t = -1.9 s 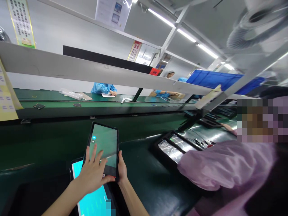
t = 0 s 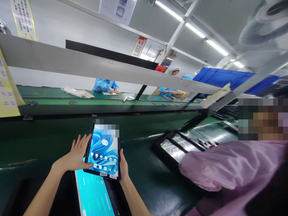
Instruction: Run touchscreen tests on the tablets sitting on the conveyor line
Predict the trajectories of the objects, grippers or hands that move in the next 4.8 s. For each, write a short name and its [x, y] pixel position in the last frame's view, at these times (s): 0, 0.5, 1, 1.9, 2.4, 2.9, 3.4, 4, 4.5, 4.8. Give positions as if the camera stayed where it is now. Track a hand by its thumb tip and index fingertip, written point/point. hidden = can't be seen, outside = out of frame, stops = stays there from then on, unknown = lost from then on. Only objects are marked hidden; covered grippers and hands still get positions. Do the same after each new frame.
left hand: [91, 163]/[90, 134] [103, 169]/[102, 140] [99, 160]/[99, 137] [100, 150]/[96, 139] [89, 142]/[87, 134] [99, 152]/[97, 141] [109, 160]/[107, 149] [127, 183]/[123, 164] [120, 174]/[114, 154] [131, 193]/[129, 169]

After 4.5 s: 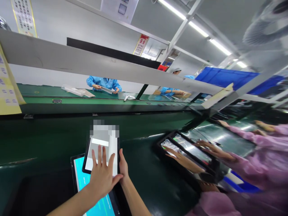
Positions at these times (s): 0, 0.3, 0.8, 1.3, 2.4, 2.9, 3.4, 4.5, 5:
black tablet: [102, 150] [102, 150] [102, 150] [102, 150] [102, 148] [100, 148] [101, 149] [103, 148] [90, 152]
left hand: [121, 174]/[114, 153] [131, 193]/[130, 169] [114, 167]/[110, 148] [97, 144]/[90, 137] [110, 161]/[104, 142] [94, 140]/[82, 125] [91, 135]/[88, 132] [92, 159]/[91, 132] [76, 131]/[81, 142]

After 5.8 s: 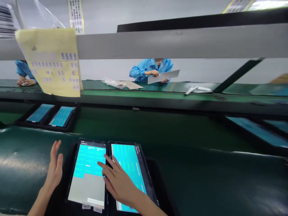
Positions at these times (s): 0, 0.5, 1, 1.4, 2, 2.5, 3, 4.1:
black tablet: [88, 175] [104, 175] [280, 187] stops
black tablet: [129, 177] [144, 171] outside stops
black two-slot tray: [109, 187] [124, 182] outside stops
black two-slot tray: [51, 116] [51, 116] [51, 116] [56, 123] [88, 168] [110, 185] stops
black tablet: [40, 113] [40, 113] [40, 113] [42, 120] [65, 160] [86, 174] stops
black tablet: [63, 116] [63, 116] [63, 116] [68, 122] [110, 164] [135, 184] stops
left hand: [61, 156]/[56, 143] [87, 168]/[86, 156] [105, 149]/[108, 143] [60, 147]/[58, 144] unknown

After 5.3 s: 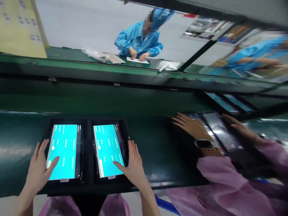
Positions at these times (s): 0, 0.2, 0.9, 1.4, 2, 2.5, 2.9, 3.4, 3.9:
left hand: [56, 158]/[48, 141] [63, 160]/[49, 141] [69, 125]/[69, 121] [67, 127]/[68, 121] [67, 127]/[68, 122] [69, 132]/[68, 121] [67, 149]/[68, 120] [65, 154]/[69, 122] [68, 132]/[67, 121]
right hand: [115, 158]/[130, 141] [120, 159]/[133, 143] [106, 132]/[109, 122] [108, 134]/[111, 122] [109, 136]/[110, 121] [112, 131]/[109, 126] [114, 129]/[110, 125] [112, 129]/[110, 125] [110, 131]/[109, 124]

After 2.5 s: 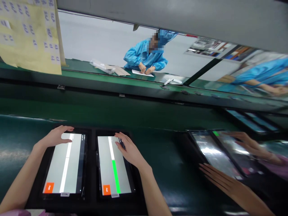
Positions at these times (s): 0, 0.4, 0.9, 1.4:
left hand: [73, 140]/[73, 128] [71, 158]/[73, 128] [68, 162]/[74, 129] [73, 140]/[72, 128]

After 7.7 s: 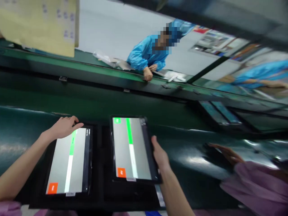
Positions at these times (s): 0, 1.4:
black tablet: [70, 160] [69, 142]
left hand: [83, 123]/[78, 123] [59, 126]/[52, 114]

